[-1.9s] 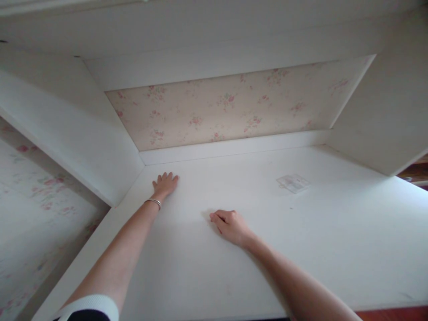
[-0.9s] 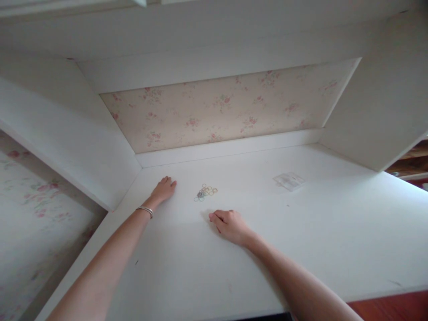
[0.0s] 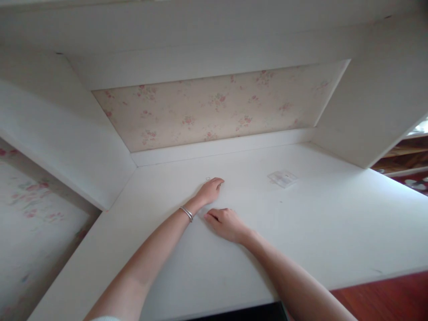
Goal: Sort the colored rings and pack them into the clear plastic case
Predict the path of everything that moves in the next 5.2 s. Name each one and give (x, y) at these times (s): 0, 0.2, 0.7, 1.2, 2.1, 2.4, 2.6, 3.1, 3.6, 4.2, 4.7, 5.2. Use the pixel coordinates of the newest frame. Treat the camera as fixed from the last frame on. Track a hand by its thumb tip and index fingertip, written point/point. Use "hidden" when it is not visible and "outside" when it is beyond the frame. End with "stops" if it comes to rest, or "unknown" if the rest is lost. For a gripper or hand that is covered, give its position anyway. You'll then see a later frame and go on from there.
yellow ring: hidden hidden hidden hidden hidden hidden hidden hidden hidden hidden (203, 201) (192, 223)
left hand: (220, 186)/(225, 182) (215, 182)/(221, 178) (208, 198)/(215, 185) (213, 184)/(216, 184) (206, 197)/(207, 192) (206, 194)/(207, 193) (206, 191)/(208, 191) (188, 207)/(190, 208) (188, 212)/(190, 212) (188, 213)/(190, 212) (185, 212)/(188, 212) (184, 211)/(186, 210)
right hand: (207, 215)/(210, 223) (208, 216)/(211, 224) (208, 216)/(211, 224) (207, 216)/(209, 223) (214, 198)/(214, 193) (217, 195)/(217, 195) (217, 196)/(217, 193) (218, 198)/(218, 203) (216, 197)/(215, 195) (210, 188)/(211, 191) (201, 204)/(200, 205) (193, 225)/(191, 226)

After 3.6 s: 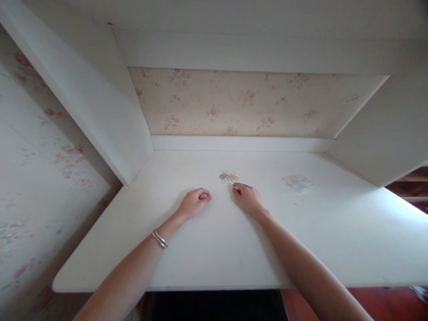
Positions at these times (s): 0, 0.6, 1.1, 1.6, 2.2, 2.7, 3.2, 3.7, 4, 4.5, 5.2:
yellow ring: hidden hidden (222, 190) (209, 209) stops
yellow ring: hidden hidden hidden hidden hidden hidden (232, 180) (216, 198) (214, 209) hidden hidden
left hand: (210, 197)/(209, 198) (209, 199)/(209, 199) (207, 197)/(208, 197) (206, 196)/(207, 196) (220, 192)/(220, 192) (232, 180)/(232, 181) (232, 182)/(231, 184) (215, 197)/(216, 199) (212, 208)/(213, 212) stops
right hand: (234, 189)/(232, 187) (229, 179)/(227, 182) (222, 192)/(220, 194) (215, 210)/(211, 211) (244, 197)/(240, 200) (242, 198)/(238, 201) (241, 200)/(237, 202) (241, 197)/(237, 199) (243, 184)/(239, 182) stops

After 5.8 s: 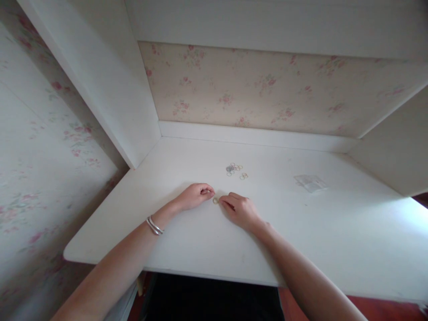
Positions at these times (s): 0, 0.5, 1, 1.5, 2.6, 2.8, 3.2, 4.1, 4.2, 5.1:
yellow ring: hidden hidden hidden hidden (246, 174) (246, 173) (229, 181) (216, 199) (217, 199) hidden
green ring: hidden hidden hidden hidden hidden hidden (230, 189) (231, 189) (231, 189) (224, 201)
left hand: (215, 194)/(214, 196) (216, 194)/(216, 196) (216, 191)/(216, 193) (246, 174)/(245, 175) (247, 173)/(245, 174) (246, 172)/(245, 173) (230, 181)/(228, 184) (215, 198)/(216, 200) (216, 199)/(216, 200) (214, 190)/(216, 193)
right hand: (224, 202)/(219, 204) (219, 204)/(217, 206) (219, 203)/(216, 205) (230, 200)/(228, 202) (230, 201)/(228, 204) (231, 201)/(229, 204) (237, 191)/(234, 192) (235, 192)/(231, 192) (236, 191)/(233, 192) (228, 202)/(225, 206)

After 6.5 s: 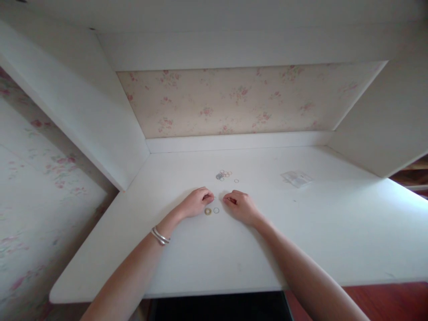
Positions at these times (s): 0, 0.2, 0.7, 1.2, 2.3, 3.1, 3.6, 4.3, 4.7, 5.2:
green ring: (214, 198) (214, 205) (217, 212) hidden hidden hidden hidden hidden hidden hidden
green ring: hidden hidden hidden (222, 180) (213, 210) (215, 209) hidden hidden hidden hidden
pink ring: (236, 181) (236, 181) (236, 181) (236, 181) (236, 181) (236, 181) (236, 183) (225, 208) stops
left hand: (214, 198)/(214, 202) (211, 205)/(213, 208) (216, 210)/(217, 213) (204, 199)/(207, 200) (205, 201)/(208, 202) (206, 201)/(209, 202) (207, 201)/(209, 202) (206, 202)/(209, 202) (206, 201)/(209, 202) (216, 183)/(218, 183)
right hand: (226, 199)/(224, 202) (226, 199)/(224, 203) (226, 200)/(224, 203) (227, 186)/(223, 182) (218, 212)/(217, 215) (219, 210)/(218, 209) (239, 187)/(237, 185) (228, 207)/(225, 210) (228, 210)/(226, 214) (233, 202)/(231, 205)

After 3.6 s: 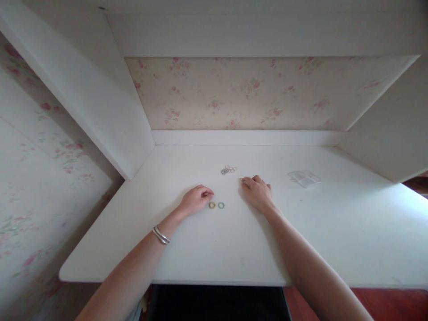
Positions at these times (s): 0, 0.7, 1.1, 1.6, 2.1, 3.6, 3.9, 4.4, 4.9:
pink ring: (241, 179) (229, 203) stops
pink ring: hidden hidden hidden hidden hidden (228, 174) (228, 183) (231, 201) (230, 203)
left hand: (212, 195)/(213, 196) (211, 196)/(213, 196) (211, 195)/(213, 196) (221, 178)/(222, 178) (226, 171)/(225, 171) (228, 173)/(228, 175) (230, 183)/(228, 186) (229, 202)/(232, 207) (231, 199)/(232, 202)
right hand: (245, 183)/(242, 181) (234, 202)/(230, 205) (233, 206)/(230, 208) (239, 198)/(235, 200) (237, 200)/(235, 203) (243, 193)/(237, 195) stops

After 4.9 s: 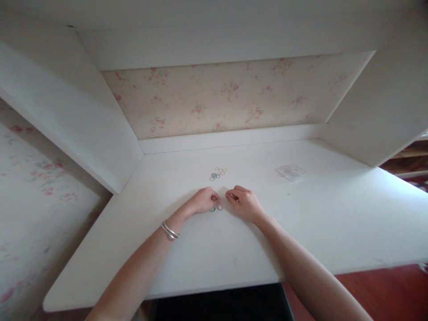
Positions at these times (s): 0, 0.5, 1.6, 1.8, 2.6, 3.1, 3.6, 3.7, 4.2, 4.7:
pink ring: hidden (222, 177) (217, 207) (217, 207) hidden hidden hidden hidden hidden hidden
pink ring: hidden hidden hidden hidden hidden (219, 170) (218, 170) (218, 168) (216, 173) (220, 205)
left hand: (220, 202)/(222, 205) (199, 194)/(201, 195) (199, 193)/(202, 194) (199, 193)/(202, 194) (215, 171)/(216, 173) (218, 173)/(219, 173) (216, 171)/(217, 172) (216, 169)/(216, 170) (217, 172)/(217, 174) (221, 203)/(222, 206)
right hand: (230, 196)/(226, 198) (226, 181)/(223, 177) (221, 207)/(218, 210) (221, 207)/(218, 210) (223, 201)/(219, 203) (228, 201)/(222, 203) (228, 200)/(223, 202) (228, 200)/(223, 202) (228, 199)/(223, 200) (232, 194)/(227, 196)

